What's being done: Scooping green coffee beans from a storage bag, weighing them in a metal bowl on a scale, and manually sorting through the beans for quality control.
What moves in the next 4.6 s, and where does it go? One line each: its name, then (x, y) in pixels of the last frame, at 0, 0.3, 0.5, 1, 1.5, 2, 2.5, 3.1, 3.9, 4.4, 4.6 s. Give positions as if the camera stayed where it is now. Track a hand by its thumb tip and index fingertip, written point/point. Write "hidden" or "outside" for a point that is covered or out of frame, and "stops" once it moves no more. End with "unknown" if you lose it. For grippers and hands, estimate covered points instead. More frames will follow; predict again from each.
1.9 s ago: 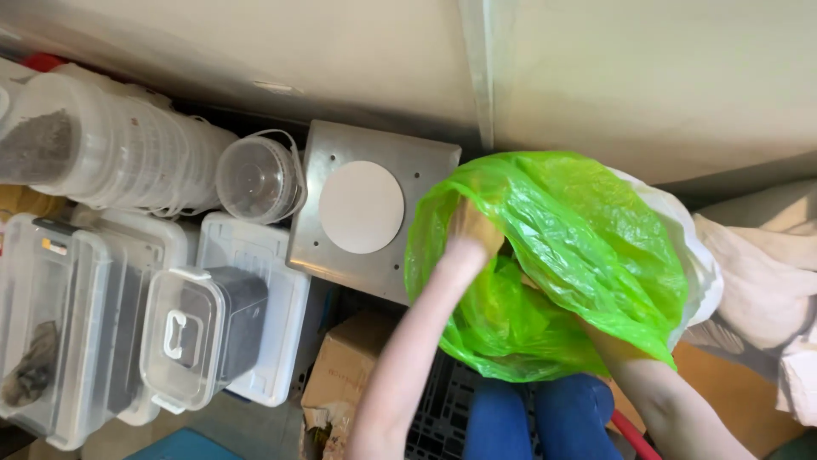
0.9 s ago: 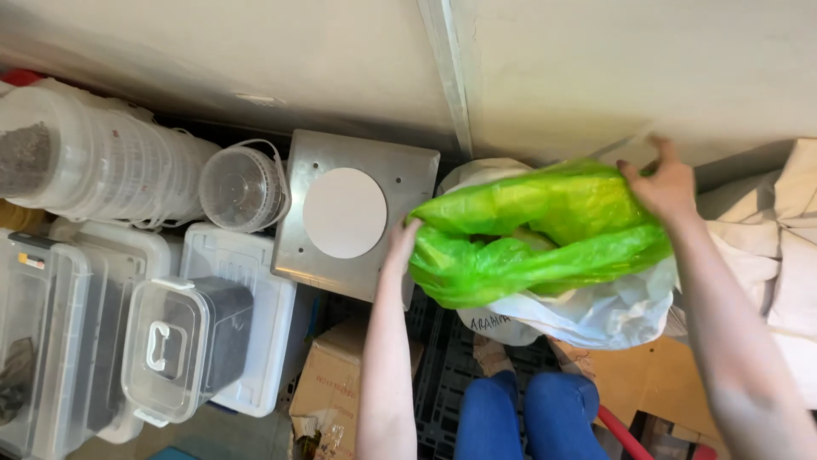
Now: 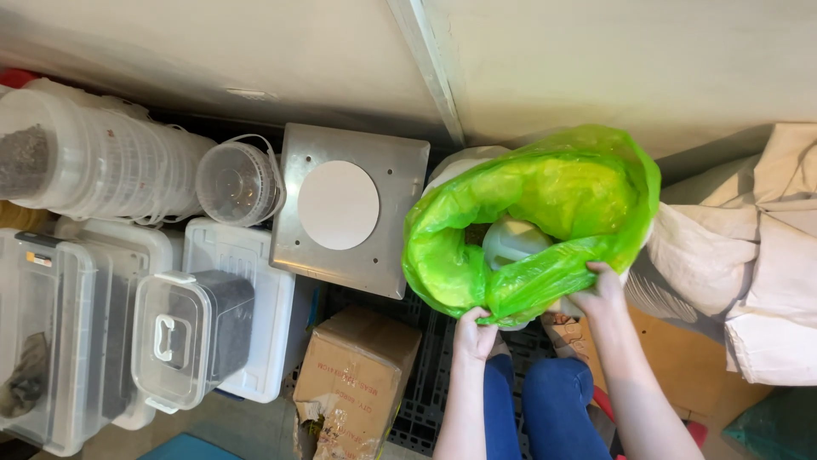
green plastic bag lining a sack: (534, 224) (527, 259) (506, 260) (512, 265) (511, 240) (522, 226) (527, 231) (526, 235) (514, 232) (522, 224) (522, 224)
white cut-jug scoop with red cap: (516, 244) (516, 244) (516, 244) (516, 244) (516, 244) (516, 244) (500, 238) (479, 237) (485, 236) (491, 259) (483, 295)
left hand: (493, 307)/(479, 285) (471, 306)/(467, 296) (444, 305)/(437, 326) (461, 295)/(460, 288) (417, 309)/(425, 308) (443, 185)/(441, 191) (459, 237)/(399, 239) (432, 229)/(439, 242) (406, 241)/(390, 247) (397, 250)/(385, 242) (384, 279)/(386, 258)
right hand: (585, 259)/(585, 259) (605, 302)/(608, 293) (598, 288)/(610, 275) (596, 308)/(642, 271) (600, 189)/(594, 190) (561, 298)/(523, 261) (511, 246)/(513, 239) (486, 244)/(515, 240) (539, 237)/(551, 238) (558, 241)/(559, 246) (560, 253)/(562, 257)

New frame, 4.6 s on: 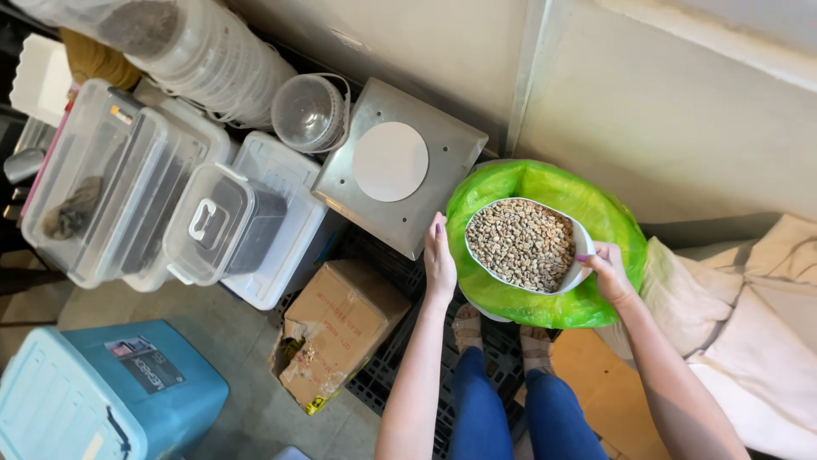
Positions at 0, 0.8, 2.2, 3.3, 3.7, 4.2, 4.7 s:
white cut-jug scoop with red cap: (530, 247) (369, 432) outside outside outside outside outside
left hand: (437, 226)/(437, 214) outside/(287, 448) outside outside outside outside outside
right hand: (577, 263)/(576, 267) (445, 370)/(462, 371) outside outside outside outside outside

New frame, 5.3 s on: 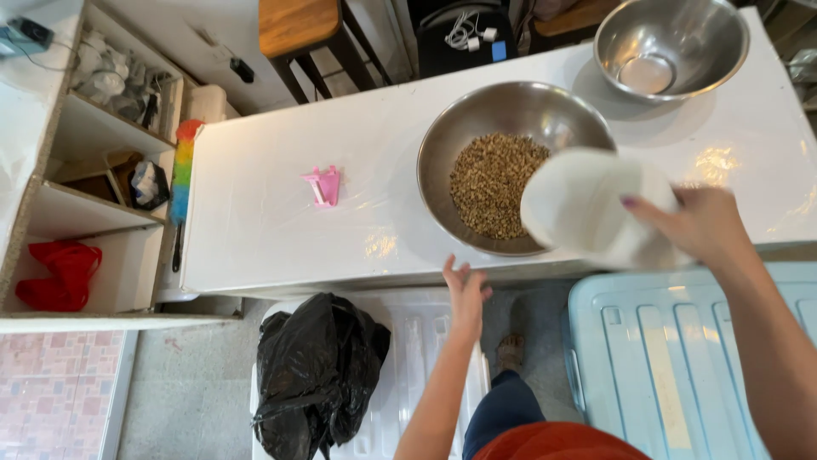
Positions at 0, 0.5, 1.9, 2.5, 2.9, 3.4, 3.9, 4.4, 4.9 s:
white cut-jug scoop with red cap: (606, 211) (596, 413) outside outside outside outside outside outside outside
left hand: (480, 274)/(457, 258) (519, 401)/(520, 407) outside outside outside outside outside outside outside
right hand: (625, 206)/(678, 223) (648, 405)/(675, 431) outside outside outside outside outside outside outside

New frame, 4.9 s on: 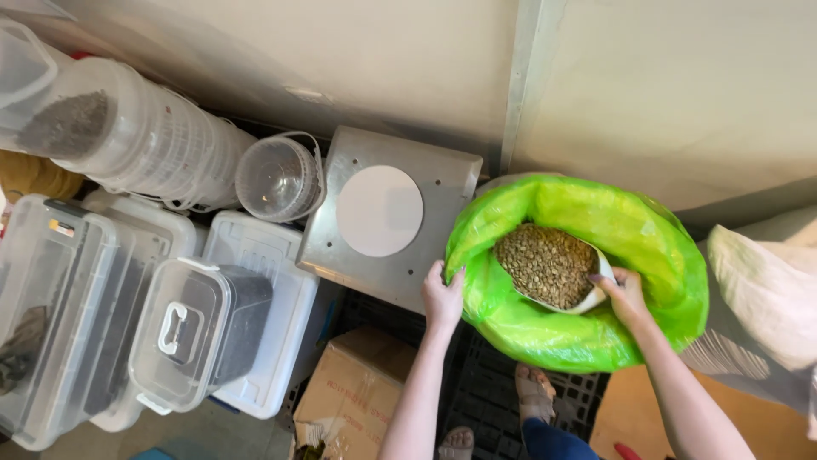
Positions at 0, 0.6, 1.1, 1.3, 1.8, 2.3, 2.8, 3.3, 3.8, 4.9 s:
white cut-jug scoop with red cap: (557, 268) (567, 273) (534, 338) (479, 409) outside outside outside outside outside outside
left hand: (460, 271)/(454, 266) (457, 259)/(430, 242) (373, 373)/(411, 311) outside outside outside outside outside outside outside
right hand: (588, 277)/(592, 282) (625, 287)/(621, 291) (615, 350)/(617, 350) (560, 418)/(566, 412) outside outside outside outside outside outside

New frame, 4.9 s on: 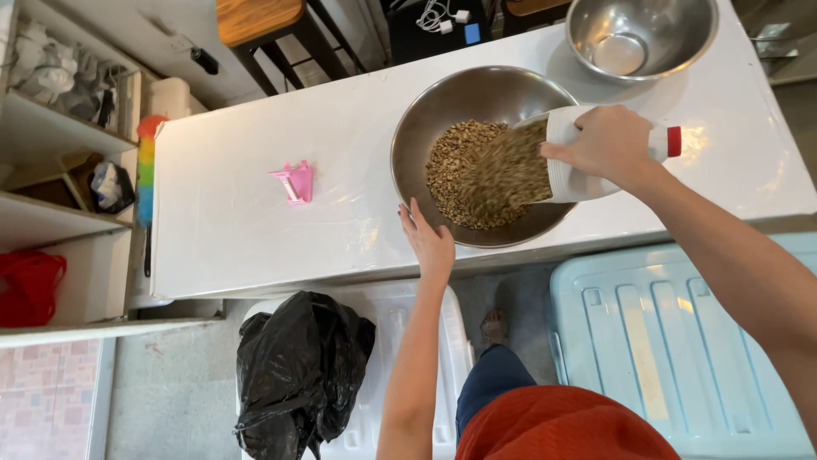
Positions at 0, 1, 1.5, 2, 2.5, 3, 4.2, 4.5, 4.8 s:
white cut-jug scoop with red cap: (590, 153) (607, 225) (589, 414) outside outside outside outside outside outside
left hand: (436, 233)/(413, 199) (467, 283)/(466, 277) (498, 392)/(499, 398) outside outside outside outside outside outside
right hand: (537, 152)/(581, 136) (646, 218)/(678, 239) (643, 416)/(661, 444) outside outside outside outside outside outside

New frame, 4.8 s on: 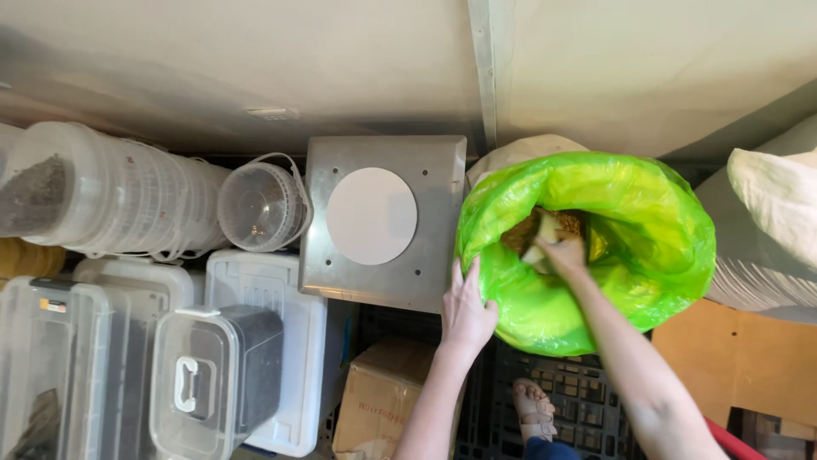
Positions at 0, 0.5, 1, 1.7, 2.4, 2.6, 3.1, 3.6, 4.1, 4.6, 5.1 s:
green plastic bag lining a sack: (585, 249) (597, 242) (596, 236) (585, 206) (585, 206) hidden hidden hidden hidden hidden hidden
white cut-jug scoop with red cap: (546, 243) (566, 244) (572, 236) (561, 335) outside outside outside outside outside outside outside
left hand: (485, 307)/(476, 259) (489, 303)/(481, 243) (494, 306)/(488, 246) (432, 372)/(437, 345) outside outside outside outside outside outside outside
right hand: (529, 245)/(541, 243) (600, 247)/(614, 246) (618, 239)/(622, 242) (642, 357)/(649, 360) outside outside outside outside outside outside outside

